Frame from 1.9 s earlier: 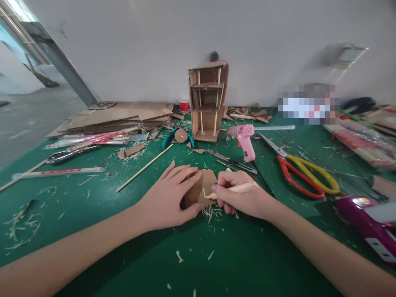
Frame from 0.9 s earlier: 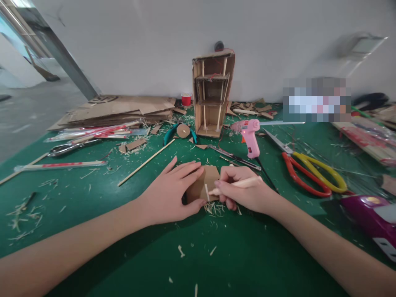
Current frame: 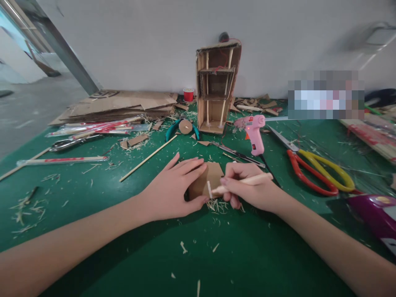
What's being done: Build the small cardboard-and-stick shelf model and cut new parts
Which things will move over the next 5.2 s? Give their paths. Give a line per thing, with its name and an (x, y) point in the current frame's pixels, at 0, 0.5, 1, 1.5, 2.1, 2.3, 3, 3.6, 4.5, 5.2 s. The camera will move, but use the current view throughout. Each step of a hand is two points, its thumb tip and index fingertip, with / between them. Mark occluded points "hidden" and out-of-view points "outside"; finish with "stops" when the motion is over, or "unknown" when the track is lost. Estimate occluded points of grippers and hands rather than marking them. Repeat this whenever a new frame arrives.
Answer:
white marker pen: (242, 183) (238, 180) (241, 179) (242, 179) (242, 179) (243, 179) (247, 178) (249, 178) (252, 175) (242, 181)
right hand: (218, 179)/(229, 187) (215, 175)/(225, 183) (220, 173)/(230, 183) (221, 173)/(231, 182) (221, 172)/(231, 181) (223, 172)/(231, 181) (226, 175)/(235, 183) (228, 178)/(239, 184) (228, 166)/(236, 171) (218, 177)/(226, 182)

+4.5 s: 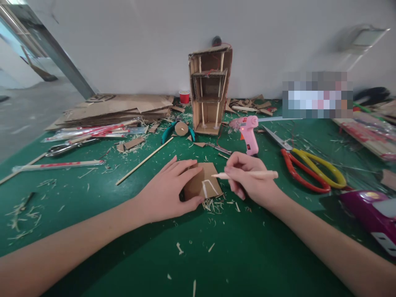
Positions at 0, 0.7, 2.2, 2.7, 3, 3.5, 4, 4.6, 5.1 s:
white marker pen: (245, 175) (236, 181) (244, 160) (236, 182) (235, 182) (251, 168) (237, 184) (286, 151) (260, 162)
small translucent marker cap: hidden hidden hidden hidden hidden hidden hidden (229, 169) (211, 154)
right hand: (222, 167)/(229, 172) (213, 177)/(221, 183) (227, 158)/(230, 160) (216, 178)/(225, 182) (216, 179)/(224, 183) (226, 161)/(236, 168) (218, 181)/(226, 184) (268, 131)/(273, 142) (241, 148)/(248, 161)

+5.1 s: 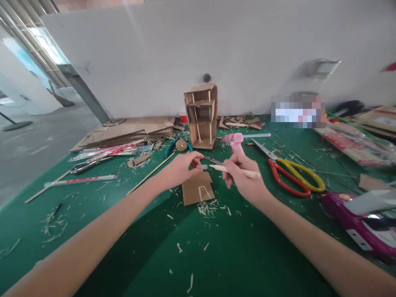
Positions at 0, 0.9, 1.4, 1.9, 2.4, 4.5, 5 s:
small square cardboard piece: (197, 188) (197, 188) (197, 188) (197, 187) (186, 160) (187, 149) (185, 146)
white marker pen: (235, 171) (229, 175) (187, 160) (181, 160) stops
small translucent marker cap: (204, 167) (208, 176) hidden hidden hidden hidden hidden
left hand: (202, 168)/(204, 162) (207, 178)/(210, 178) (175, 157)/(176, 156) (198, 190)/(193, 177) (188, 161)/(191, 156) (187, 153)/(187, 148) (185, 145)/(186, 131)
right hand: (223, 161)/(230, 171) (218, 165)/(224, 175) (226, 164)/(226, 164) (230, 163)/(231, 166) (226, 165)/(221, 163) unknown

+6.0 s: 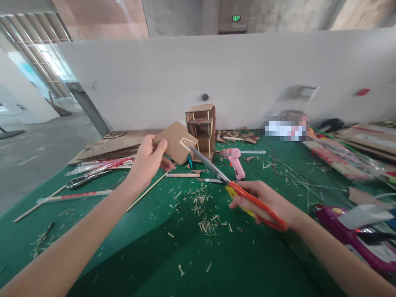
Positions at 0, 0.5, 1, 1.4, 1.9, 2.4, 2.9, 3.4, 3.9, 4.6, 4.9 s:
small square cardboard piece: (176, 143) (177, 142) (182, 144) (188, 148) (190, 150) (192, 151) (196, 153) (197, 156) stops
red and yellow handled scissors: (239, 191) (247, 191) (247, 194) (247, 196) (245, 195) (241, 197) (242, 197) (244, 200) (241, 200) (238, 201) (234, 201)
left hand: (169, 141)/(166, 141) (166, 138)/(163, 139) (173, 141)/(171, 140) (179, 146)/(176, 146) (179, 148)/(176, 151) (180, 149)/(178, 151) (183, 151)/(179, 155) (185, 154)/(181, 157) (186, 154)/(182, 158) (189, 155)/(184, 160) (189, 155)/(183, 160)
right hand: (231, 204)/(233, 203) (240, 206)/(232, 199) (237, 211)/(231, 200) (236, 211)/(231, 199) (232, 205)/(232, 200) (231, 206)/(237, 204) (230, 205)/(238, 203) (231, 211)/(234, 205) (229, 204)/(237, 203) stops

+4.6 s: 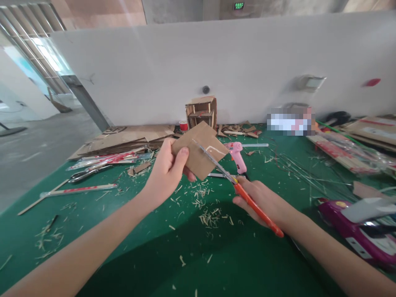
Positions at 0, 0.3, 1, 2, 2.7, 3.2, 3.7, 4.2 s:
small square cardboard piece: (201, 150) (200, 150) (198, 148) (174, 139) (176, 140) (180, 137) (176, 128) (183, 140)
left hand: (190, 147)/(184, 152) (189, 147)/(183, 152) (185, 144)/(182, 146) (159, 127)/(162, 135) (178, 136)/(168, 133) (185, 146)/(176, 133) (163, 124)/(166, 125) (172, 138)/(174, 134)
right hand: (228, 198)/(236, 196) (230, 198)/(237, 198) (229, 205)/(231, 199) (234, 201)/(227, 194) (235, 204)/(229, 196) (238, 202)/(230, 196) (238, 197)/(228, 187) (233, 192)/(233, 194)

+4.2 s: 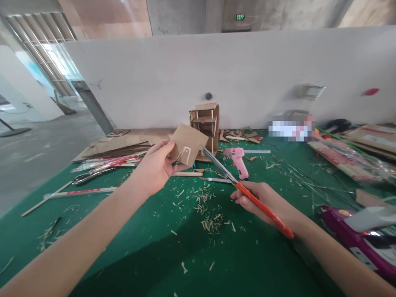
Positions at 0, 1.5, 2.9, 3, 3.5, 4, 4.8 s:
small square cardboard piece: (187, 145) (193, 139) (198, 180) (198, 192) (205, 211) (207, 202) (202, 193)
red and yellow handled scissors: (246, 191) (245, 195) (309, 149) (290, 165) (274, 175) (277, 177) (277, 177)
left hand: (177, 143)/(179, 140) (190, 156)/(179, 127) (196, 190)/(190, 175) (199, 200)/(192, 185) (198, 211)/(212, 195) (205, 217)/(202, 197) (203, 211)/(198, 184)
right hand: (236, 198)/(235, 200) (234, 204)/(242, 208) (290, 150)/(289, 169) (275, 159)/(282, 172) (274, 180)/(286, 191) (234, 173)/(228, 179) (211, 156)/(209, 156)

